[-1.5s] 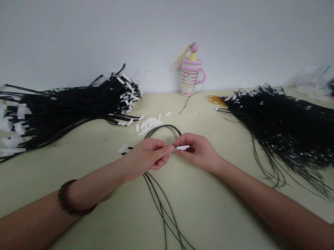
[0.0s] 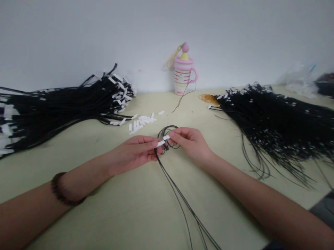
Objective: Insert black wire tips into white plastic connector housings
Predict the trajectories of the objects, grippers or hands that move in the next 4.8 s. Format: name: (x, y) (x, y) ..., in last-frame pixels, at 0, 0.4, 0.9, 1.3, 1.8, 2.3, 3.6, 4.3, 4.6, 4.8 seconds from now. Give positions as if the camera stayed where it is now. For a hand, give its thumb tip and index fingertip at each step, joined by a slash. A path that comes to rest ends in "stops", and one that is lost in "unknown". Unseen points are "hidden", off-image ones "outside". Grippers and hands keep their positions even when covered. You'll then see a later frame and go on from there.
left hand: (161, 144)/(164, 149) (164, 144)/(164, 150) (163, 143)/(165, 149) (165, 145)/(165, 152) (162, 141)/(165, 144) (160, 139)/(161, 143) (162, 138)/(162, 142) (158, 136)/(160, 139) stops
right hand: (167, 133)/(168, 140) (165, 136)/(168, 137) (165, 136)/(168, 139) (163, 139)/(166, 142) (176, 134)/(180, 131) (161, 161)/(163, 169) (166, 166)/(165, 160) (234, 85)/(221, 94) (193, 113)/(192, 108) (172, 146)/(170, 153)

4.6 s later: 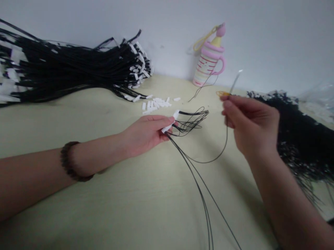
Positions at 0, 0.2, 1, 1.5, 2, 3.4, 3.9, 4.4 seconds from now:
black wire harness with white connectors: (180, 127) (179, 129) (179, 129) (180, 130) (179, 133) (185, 120) (180, 111) (161, 141)
left hand: (177, 120)/(179, 124) (175, 119)/(177, 123) (176, 120)/(177, 126) (179, 122)/(180, 127) (180, 127)/(182, 129) (193, 116)/(190, 121) (189, 105)/(182, 119) (164, 141)/(164, 149)
right hand: (224, 104)/(225, 97) (192, 135)/(188, 141) (191, 134)/(188, 139) (188, 134)/(188, 141) (188, 136)/(187, 144) (205, 118)/(205, 112) (160, 140)/(158, 149) (151, 164)/(155, 176)

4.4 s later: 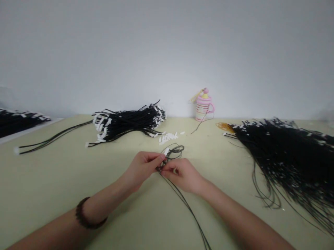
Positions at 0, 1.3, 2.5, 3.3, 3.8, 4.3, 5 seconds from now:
black wire harness with white connectors: (168, 158) (165, 161) (163, 164) (165, 166) (164, 157) (172, 154) (160, 153)
left hand: (169, 156)/(169, 162) (161, 155)/(163, 159) (166, 157)/(169, 160) (168, 159)/(174, 163) (162, 150)/(165, 154) (162, 151)/(164, 154) (155, 146)/(158, 150)
right hand: (163, 172)/(165, 180) (210, 129)/(212, 128) (172, 162)/(168, 164) (170, 166)/(170, 167) (177, 157)/(173, 155) (187, 157)/(185, 158) (183, 152)/(189, 156)

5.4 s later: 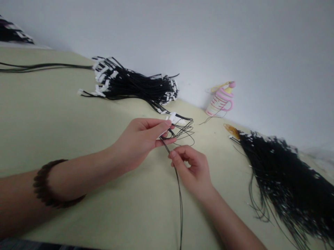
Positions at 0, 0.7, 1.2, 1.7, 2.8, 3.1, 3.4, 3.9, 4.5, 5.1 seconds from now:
black wire harness with white connectors: (176, 132) (175, 133) (176, 135) (178, 142) (178, 147) (177, 148) (177, 147) (179, 146) (214, 126) (209, 122)
left hand: (175, 122)/(176, 129) (173, 123)/(175, 130) (172, 124)/(173, 129) (176, 130)/(177, 136) (181, 139)/(184, 145) (182, 142)/(186, 147) (181, 142)/(185, 144) (183, 143)/(182, 144) (228, 118)/(221, 120) (216, 111)/(210, 116)
right hand: (171, 154)/(170, 160) (201, 151)/(198, 149) (254, 123)/(251, 126) (190, 144)/(184, 141) (185, 148)/(181, 147) (183, 150)/(179, 149) (182, 149)/(178, 148) (180, 146)/(175, 148) (208, 136)/(207, 142) (216, 136)/(223, 130)

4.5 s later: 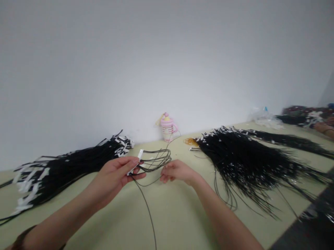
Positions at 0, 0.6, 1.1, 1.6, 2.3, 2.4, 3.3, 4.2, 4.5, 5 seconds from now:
black wire harness with white connectors: (150, 165) (147, 163) (139, 162) (142, 162) (142, 171) (142, 172) (145, 173) (143, 162) (152, 171) (150, 167)
left hand: (144, 160)/(143, 163) (138, 157)/(139, 162) (136, 157)/(136, 161) (134, 157)/(134, 159) (140, 165)/(142, 169) (140, 165)/(142, 169) (144, 171)/(148, 175) (132, 157)/(136, 161) (136, 169)/(136, 178) (136, 160)/(139, 166)
right hand: (158, 171)/(162, 176) (164, 167)/(168, 158) (136, 197)/(131, 198) (190, 142)/(193, 144) (149, 175)/(145, 176) (149, 174)/(146, 175) (149, 176)/(148, 178) (150, 183)/(150, 190) (162, 169)/(162, 168) (166, 166)/(168, 160)

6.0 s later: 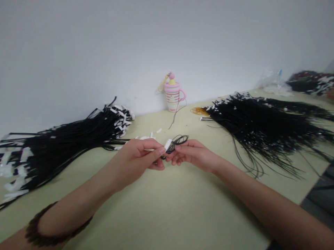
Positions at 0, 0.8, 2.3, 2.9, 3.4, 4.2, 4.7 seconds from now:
black wire harness with white connectors: (172, 147) (166, 197) (185, 191) (183, 190) (183, 190) (183, 192) (184, 194)
left hand: (170, 151)/(169, 159) (162, 144)/(161, 150) (171, 156)/(167, 149) (166, 148)/(169, 148) (169, 147)/(168, 146) (170, 153)/(168, 152) (170, 156)/(165, 149)
right hand: (174, 148)/(169, 159) (175, 159)/(165, 147) (172, 159)/(172, 163) (176, 160)/(176, 159) (176, 159)/(175, 159) (175, 166)/(173, 163) (174, 164)/(171, 162)

